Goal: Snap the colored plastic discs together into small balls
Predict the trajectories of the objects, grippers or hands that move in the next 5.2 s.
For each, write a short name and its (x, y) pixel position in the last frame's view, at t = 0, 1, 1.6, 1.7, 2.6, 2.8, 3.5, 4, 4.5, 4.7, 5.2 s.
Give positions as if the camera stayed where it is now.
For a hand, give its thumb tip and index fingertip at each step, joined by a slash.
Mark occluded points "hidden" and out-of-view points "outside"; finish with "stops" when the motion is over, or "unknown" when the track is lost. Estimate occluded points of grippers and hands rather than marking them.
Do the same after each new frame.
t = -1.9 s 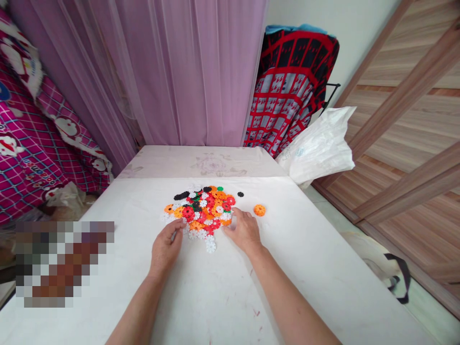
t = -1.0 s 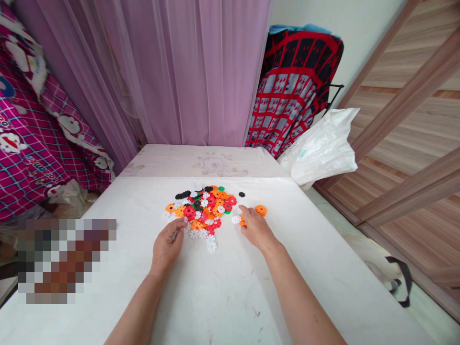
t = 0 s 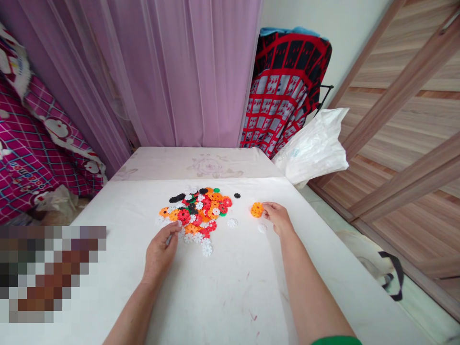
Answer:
white plastic disc: (232, 223) (232, 222) (246, 220) (258, 221) (262, 221) (262, 222) (263, 224) hidden hidden hidden hidden
white plastic disc: hidden hidden (223, 229) (223, 229) (223, 229) (223, 229) (224, 229) (265, 221) (263, 222) stops
white plastic disc: (207, 250) (207, 250) (207, 250) (207, 250) (207, 250) (207, 250) (207, 250) (207, 250) (207, 250) (207, 250) (213, 239)
right hand: (261, 204)/(261, 206) (235, 225)/(232, 220) (247, 225)/(248, 214) (259, 225)/(261, 214) (264, 227)/(264, 216) (264, 227)/(264, 216) (225, 233)/(222, 227) (265, 223)/(271, 216) (264, 225)/(267, 217) (260, 224)/(261, 219) (216, 242)/(212, 236)

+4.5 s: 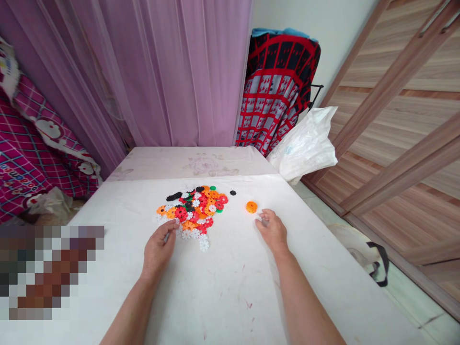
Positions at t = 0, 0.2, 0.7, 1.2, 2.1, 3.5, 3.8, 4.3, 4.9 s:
white plastic disc: (204, 245) (204, 245) (210, 234) (216, 229) (221, 225) (258, 216) stops
right hand: (259, 220)/(261, 212) (255, 220)/(256, 214) (213, 238)/(209, 232) (216, 232)/(217, 227) (221, 230)/(220, 221) (257, 218)/(264, 206) (258, 219)/(262, 207) (255, 221)/(255, 223) (203, 245)/(206, 235)

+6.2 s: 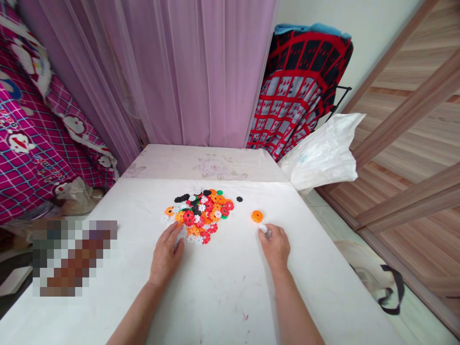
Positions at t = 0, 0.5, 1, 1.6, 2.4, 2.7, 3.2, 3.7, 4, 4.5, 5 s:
white plastic disc: (198, 241) (198, 241) (200, 243) (212, 236) (264, 227) stops
right hand: (263, 230)/(265, 228) (263, 230)/(266, 226) (205, 246)/(206, 236) (213, 239)/(215, 233) (265, 229)/(267, 228) (264, 229)/(266, 228) (264, 229)/(267, 227) (261, 231)/(258, 228) (233, 230)/(231, 223) (216, 228)/(214, 221) (220, 229)/(219, 220)

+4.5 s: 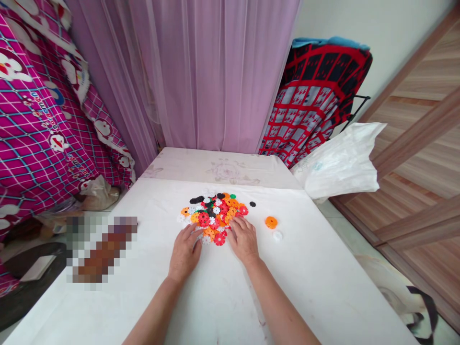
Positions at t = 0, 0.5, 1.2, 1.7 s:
right hand: (230, 230)/(228, 223) (234, 232)/(233, 223) (241, 222)/(244, 219) (240, 221)/(243, 218)

